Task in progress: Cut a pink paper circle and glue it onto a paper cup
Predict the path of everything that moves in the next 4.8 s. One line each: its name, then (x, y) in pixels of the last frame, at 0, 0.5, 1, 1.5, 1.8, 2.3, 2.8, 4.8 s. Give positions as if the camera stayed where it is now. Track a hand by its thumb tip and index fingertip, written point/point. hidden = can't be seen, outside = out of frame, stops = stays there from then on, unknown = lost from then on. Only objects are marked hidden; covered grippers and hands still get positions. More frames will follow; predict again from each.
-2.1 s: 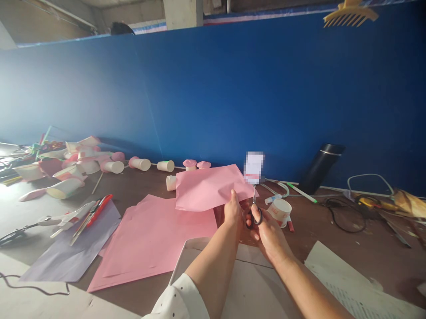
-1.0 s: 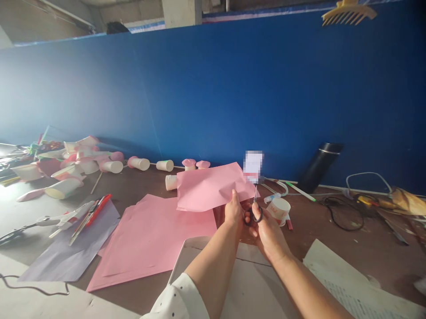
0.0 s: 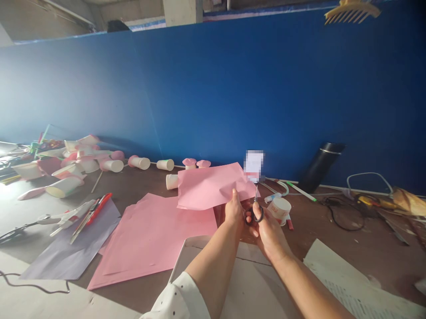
left hand: (234, 188)/(247, 202) (233, 188)/(246, 199) (231, 187)/(238, 192) (233, 185)/(237, 186) (234, 185)/(240, 187) (234, 185)/(239, 186) (232, 185)/(235, 185) (229, 184)/(232, 183)

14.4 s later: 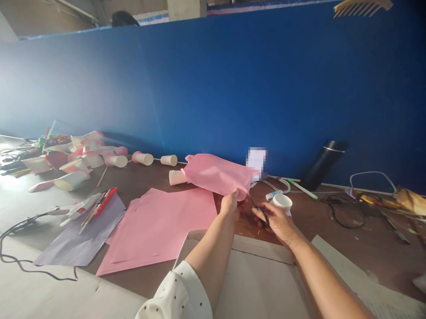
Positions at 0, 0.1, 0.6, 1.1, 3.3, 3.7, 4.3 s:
pink paper sheet: (218, 175) (218, 176) (218, 175) (218, 174) hidden (224, 174) (226, 177)

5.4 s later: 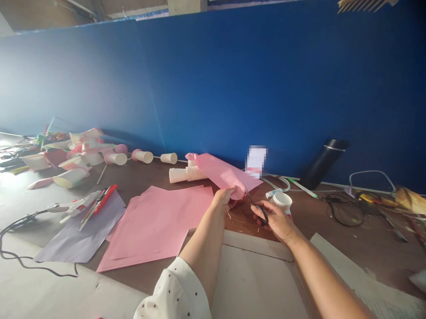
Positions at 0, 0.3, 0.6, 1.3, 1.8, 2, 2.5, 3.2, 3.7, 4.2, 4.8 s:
left hand: (236, 185)/(233, 186) (236, 185)/(234, 186) (236, 184)/(234, 186) (242, 184)/(243, 188) (244, 186)/(239, 188) (240, 185)/(239, 188) (239, 187)/(239, 191) stops

